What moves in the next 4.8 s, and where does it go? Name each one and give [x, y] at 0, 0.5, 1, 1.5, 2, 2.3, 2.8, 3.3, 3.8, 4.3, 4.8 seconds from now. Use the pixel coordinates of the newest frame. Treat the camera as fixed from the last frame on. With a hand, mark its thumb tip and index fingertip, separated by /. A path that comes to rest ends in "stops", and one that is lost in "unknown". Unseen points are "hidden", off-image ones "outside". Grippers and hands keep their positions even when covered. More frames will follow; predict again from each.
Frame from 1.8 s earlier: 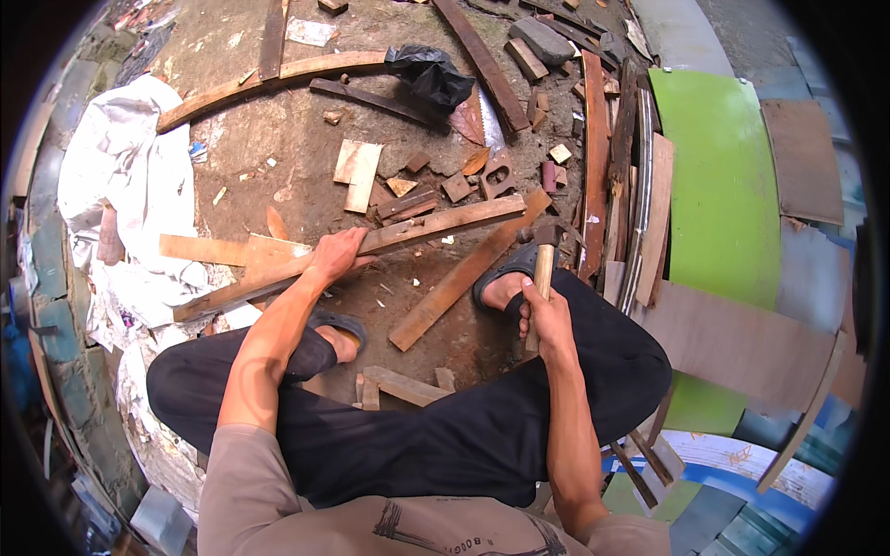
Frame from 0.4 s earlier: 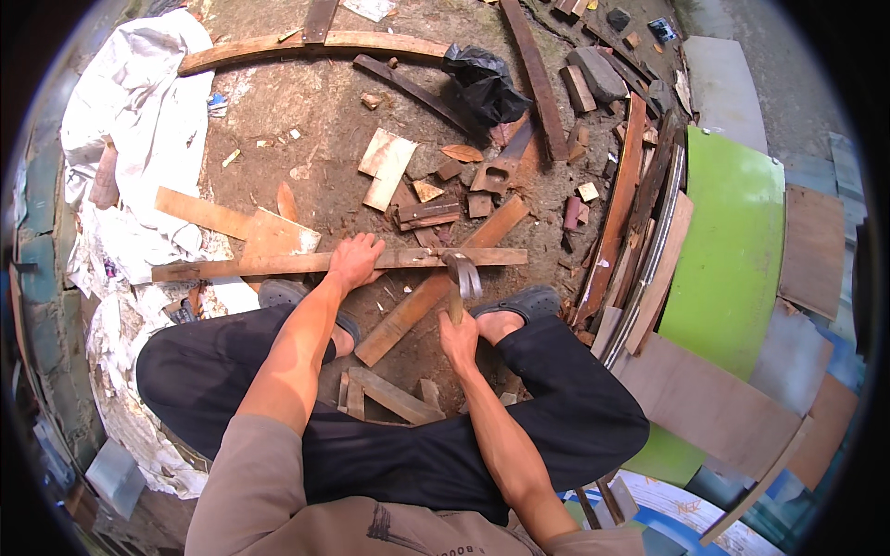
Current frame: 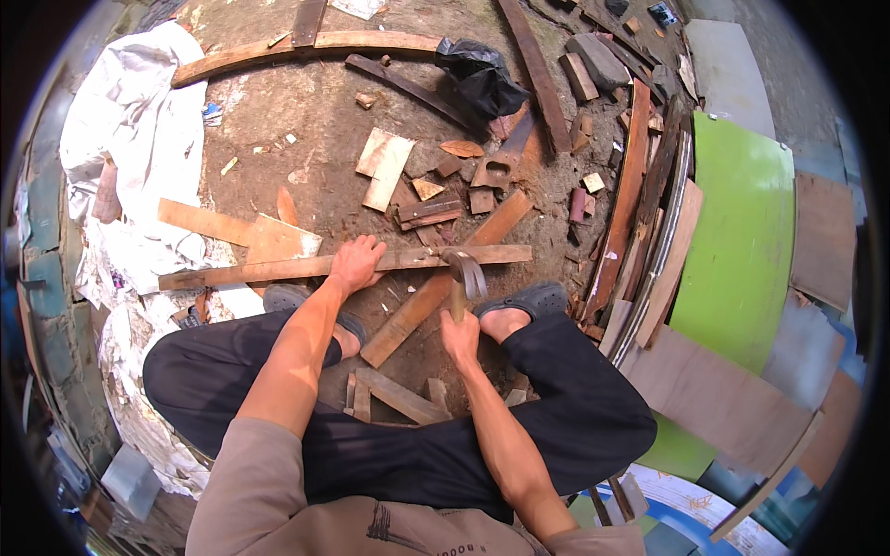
long weathered wooden beam: [348, 264] [346, 265] [346, 264] [346, 263] [353, 261] [349, 261] [353, 258] [350, 262] [347, 263] [373, 248] [408, 190]
claw hammer with wooden handle: [460, 292] [467, 281] [473, 281] [484, 292] [458, 289] [476, 292] [452, 283] [457, 272] [454, 287] [559, 274] [601, 306]
left hand: [380, 274]/[379, 250] [378, 274]/[379, 252] [378, 272]/[379, 249] [378, 272]/[379, 250] [378, 271]/[380, 250] [377, 269]/[378, 248] [378, 267]/[378, 247] [376, 270]/[377, 249] [370, 275]/[375, 252] [360, 267]/[378, 226] [390, 209]/[493, 97]
right hand: [447, 303]/[451, 309] [453, 295]/[457, 305] [457, 294]/[458, 299] [456, 296]/[462, 295] [453, 301]/[457, 304] [452, 289]/[456, 288] [447, 296]/[453, 292] [450, 289]/[454, 286] [452, 307]/[459, 303] [539, 278]/[532, 286] [608, 290]/[596, 266]

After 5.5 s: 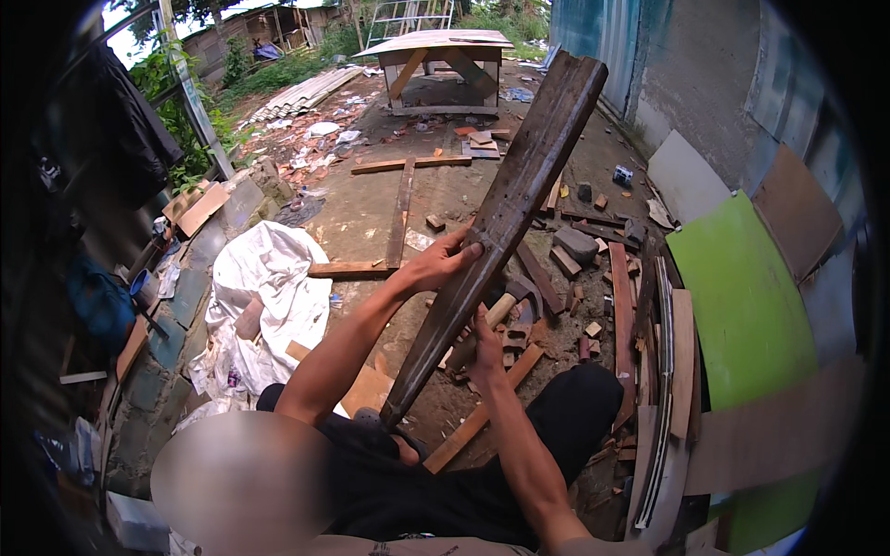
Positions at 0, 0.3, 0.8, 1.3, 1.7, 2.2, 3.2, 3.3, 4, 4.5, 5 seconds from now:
long weathered wooden beam: [476, 264] [483, 280] [483, 312] [442, 381] [379, 401] [367, 406] [386, 406] [384, 406] [388, 403] [396, 402] [416, 406]
claw hammer with wooden handle: [487, 325] [492, 330] [492, 351] [497, 411] [536, 441] [526, 434] [519, 444] [516, 444] [519, 438] [547, 433] [568, 419]
left hand: [483, 251]/[485, 224] [497, 239]/[499, 245] [502, 316]/[488, 308] [460, 393]/[453, 376] [406, 413]/[399, 397] [396, 417]/[386, 405] [403, 421]/[402, 402] [401, 421]/[401, 402] [397, 412]/[403, 399] [413, 411]/[416, 397] [442, 414]/[441, 399]
right hand: [484, 310]/[471, 301] [476, 318]/[467, 314] [481, 336]/[473, 328] [489, 400]/[485, 402] [526, 432]/[521, 434] [514, 428]/[511, 431] [497, 446]/[520, 452] [496, 446]/[519, 452] [499, 442]/[516, 448] [530, 439]/[547, 440] [554, 425]/[570, 429]

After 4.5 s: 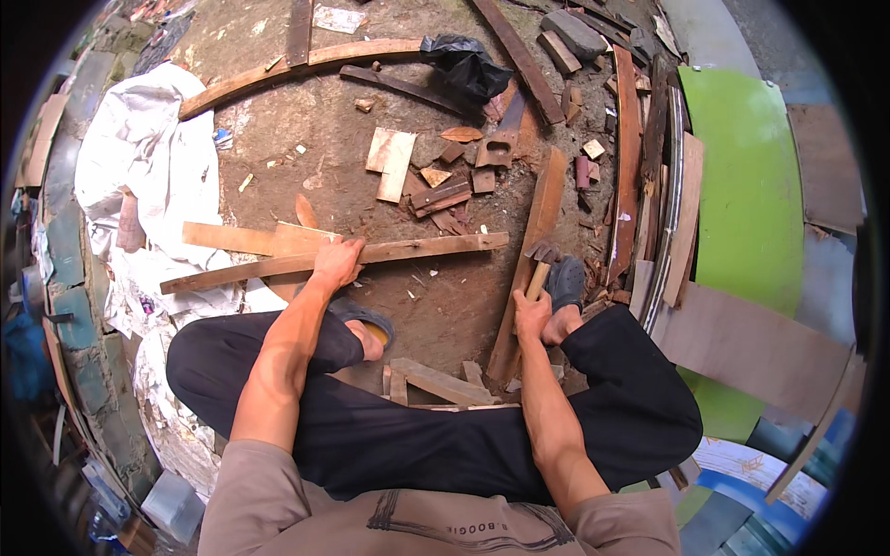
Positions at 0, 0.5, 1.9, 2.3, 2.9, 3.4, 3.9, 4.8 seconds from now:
long weathered wooden beam: [335, 257] [362, 256] [367, 252] stops
claw hammer with wooden handle: [537, 282] [559, 263] [458, 259] [448, 265] [461, 255] [478, 261] [478, 261] [468, 250]
small dark wooden block: [413, 183] [413, 183] [413, 183] [413, 183] [413, 183] [438, 179] [419, 173] [420, 255]
left hand: [361, 268]/[361, 246] [401, 265]/[395, 242] [370, 284]/[357, 249] [376, 288]/[357, 255] [405, 221]/[396, 208] [444, 177]/[432, 160] [418, 184]/[407, 165] [431, 258]/[417, 248]
right hand: [518, 291]/[535, 289] [544, 270]/[560, 273] [458, 250]/[446, 257] [451, 249]/[448, 253] [487, 253]/[474, 261] [506, 257]/[500, 270] [488, 256]/[488, 270] [487, 255]/[487, 258]

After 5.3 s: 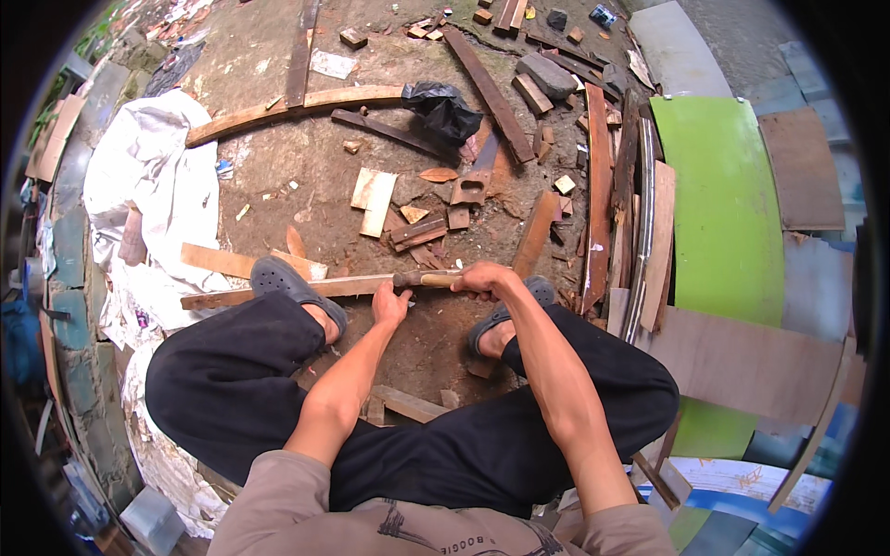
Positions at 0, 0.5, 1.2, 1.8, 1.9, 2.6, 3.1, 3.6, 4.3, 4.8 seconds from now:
claw hammer with wooden handle: [438, 281] [444, 280] [437, 283] [447, 280] [450, 280] [448, 264] [439, 253] [435, 248] [426, 242] [417, 244]
orange-brown wooden plank: [521, 267] [521, 267] [512, 287] [495, 253] [501, 251] [524, 240] [518, 248] [509, 261] [487, 264] [461, 266]
left hand: [407, 293]/[396, 286] [446, 294]/[443, 265] [448, 294]/[448, 283] [445, 291]/[453, 281] [445, 291]/[451, 282] [448, 281]/[448, 273] [442, 276]/[450, 264] [438, 267]/[441, 257] [431, 263]/[437, 253] [423, 261]/[425, 252]
right hand: [451, 289]/[464, 293] [451, 282]/[463, 289] [489, 320]/[511, 317] [481, 317]/[505, 304] [491, 317]/[516, 296] [510, 301]/[534, 283] [500, 312]/[525, 293] [494, 317]/[517, 297] [483, 320]/[511, 300] [469, 327]/[496, 298]

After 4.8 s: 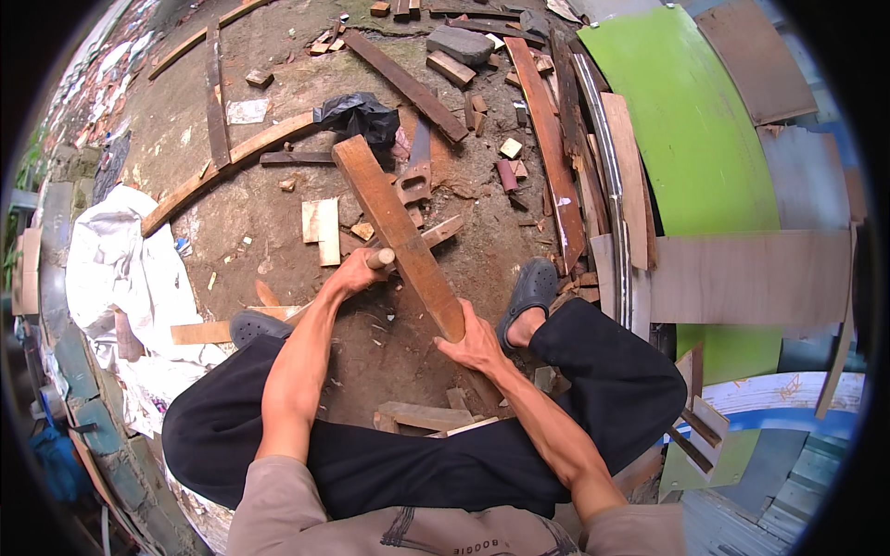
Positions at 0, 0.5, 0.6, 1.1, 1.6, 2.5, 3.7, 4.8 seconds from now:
claw hammer with wooden handle: [375, 260] [365, 252] [371, 256] [369, 255] [364, 255] [361, 261] [340, 262] [335, 267]
orange-brown wooden plank: [421, 271] [424, 260] [456, 254] [481, 240] [447, 248] [466, 240] [432, 240] [436, 234]
left hand: [386, 275]/[387, 266] [380, 270]/[380, 261] [380, 272]/[380, 262] [381, 270]/[376, 265] [375, 272]/[371, 265] [379, 272]/[368, 268] [358, 274]/[349, 268] [362, 277]/[349, 271]
right hand: [447, 329]/[468, 291] [436, 334]/[458, 293] [449, 316]/[475, 282] [452, 301]/[483, 274] [438, 311]/[465, 276] [442, 299]/[475, 270] [424, 310]/[454, 273] [426, 298]/[457, 259]

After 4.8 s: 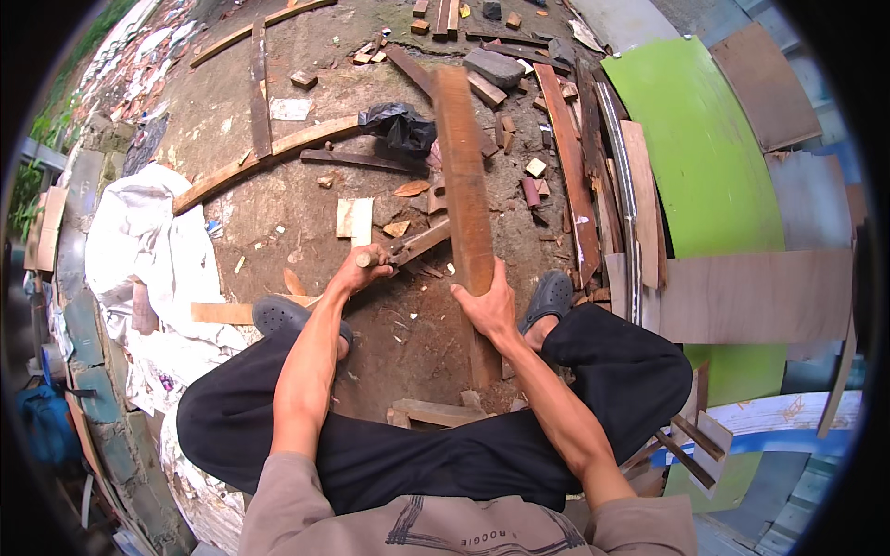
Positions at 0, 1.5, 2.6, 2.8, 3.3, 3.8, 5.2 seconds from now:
long weathered wooden beam: [402, 254] [402, 254] [402, 254] [402, 254] [402, 254] [402, 254] [338, 320]
claw hammer with wooden handle: [367, 260] [350, 291] [368, 346] [368, 346] [381, 334] [417, 354] [435, 367]
orange-brown wooden plank: [471, 227] [495, 297] [501, 303] stops
left hand: [391, 272]/[380, 264] [375, 301]/[362, 294] [378, 317]/[379, 340] [376, 321]/[376, 342] [399, 321]/[386, 334] [426, 358]/[421, 348] [305, 322]/[318, 338]
right hand: [455, 289]/[485, 257] [467, 316]/[494, 316] [438, 309]/[441, 316] [484, 264]/[484, 270] [474, 233]/[477, 229] [397, 348]/[423, 356] [429, 363]/[434, 363]

